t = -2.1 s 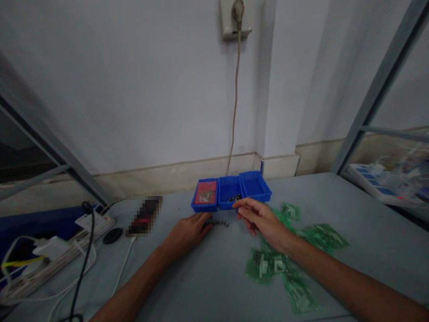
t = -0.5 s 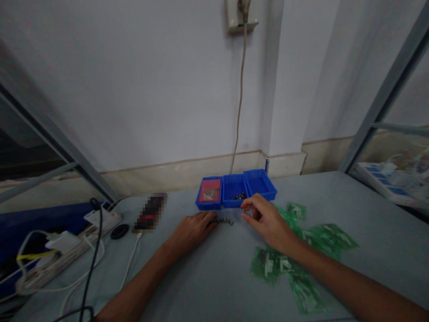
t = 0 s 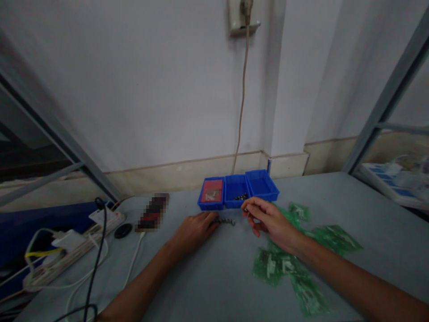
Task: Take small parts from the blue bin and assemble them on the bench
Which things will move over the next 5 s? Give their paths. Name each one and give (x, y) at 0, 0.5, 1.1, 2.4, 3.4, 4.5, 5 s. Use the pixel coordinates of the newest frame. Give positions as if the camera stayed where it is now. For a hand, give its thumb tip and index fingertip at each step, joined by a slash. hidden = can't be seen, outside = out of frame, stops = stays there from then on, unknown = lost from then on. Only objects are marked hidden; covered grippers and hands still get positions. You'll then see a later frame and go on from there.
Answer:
small dark metal part: (244, 209) (246, 209) (246, 208) (246, 205) (245, 198) hidden hidden
small dark metal part: (234, 223) (234, 223) (234, 223) (234, 223) (234, 223) (242, 211) (247, 205)
right hand: (247, 206)/(244, 209) (250, 204)/(247, 210) (246, 209)/(246, 206) (246, 209)/(246, 205) (250, 205)/(245, 195) (244, 212)/(245, 210) (250, 203)/(248, 208)

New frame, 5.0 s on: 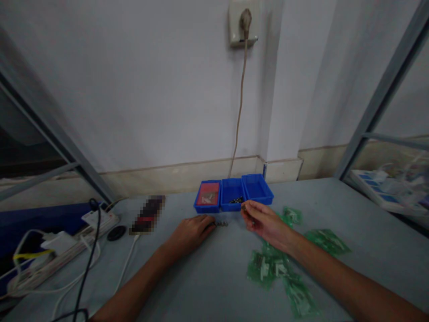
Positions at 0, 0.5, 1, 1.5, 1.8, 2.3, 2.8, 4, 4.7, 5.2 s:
right hand: (245, 206)/(244, 210) (246, 203)/(248, 205) (242, 211)/(245, 208) (248, 201)/(249, 215) (244, 205)/(246, 210) (240, 212)/(242, 213) (247, 200)/(251, 216) (246, 204)/(242, 203) stops

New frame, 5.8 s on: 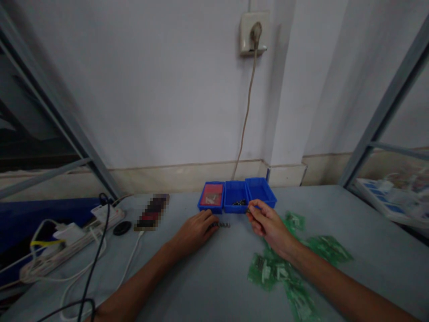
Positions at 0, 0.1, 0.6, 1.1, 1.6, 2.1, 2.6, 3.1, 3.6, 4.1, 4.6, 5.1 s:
small dark metal part: (229, 225) (229, 225) (229, 225) (229, 225) (229, 225) (229, 225) (229, 225) (230, 227) (248, 210) (248, 207) (244, 214) (245, 208)
right hand: (250, 206)/(249, 209) (249, 206)/(249, 209) (246, 216)/(243, 215) (248, 207)/(244, 207) (245, 217)/(242, 212) (250, 210)/(243, 203) (238, 238)/(228, 233) (238, 234)/(228, 231) (246, 206)/(250, 219) (250, 206)/(250, 208) (245, 211)/(243, 214) (247, 210)/(245, 208)

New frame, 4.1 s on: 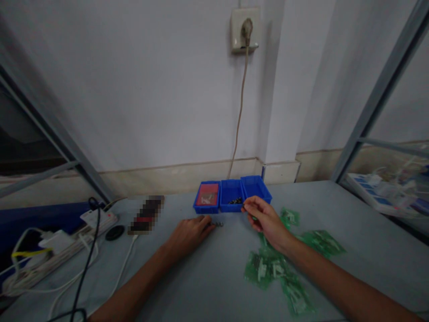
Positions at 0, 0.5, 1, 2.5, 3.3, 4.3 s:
right hand: (244, 205)/(245, 207) (240, 211)/(238, 214) (242, 209)/(240, 207) (243, 206)/(241, 210) (242, 207)/(240, 212) (244, 206)/(242, 208)

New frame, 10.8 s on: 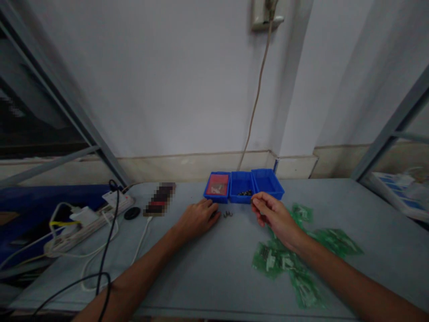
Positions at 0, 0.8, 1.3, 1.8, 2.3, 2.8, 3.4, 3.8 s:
small dark metal part: (253, 199) (253, 200) (251, 205) (250, 203) (256, 202) (248, 209) (254, 200) (253, 199)
right hand: (252, 199)/(252, 205) (255, 198)/(254, 207) (250, 204)/(252, 204) (252, 202)/(251, 206) (256, 197)/(256, 208) (247, 209)/(251, 208) (255, 199)/(253, 199) (255, 199)/(253, 197)

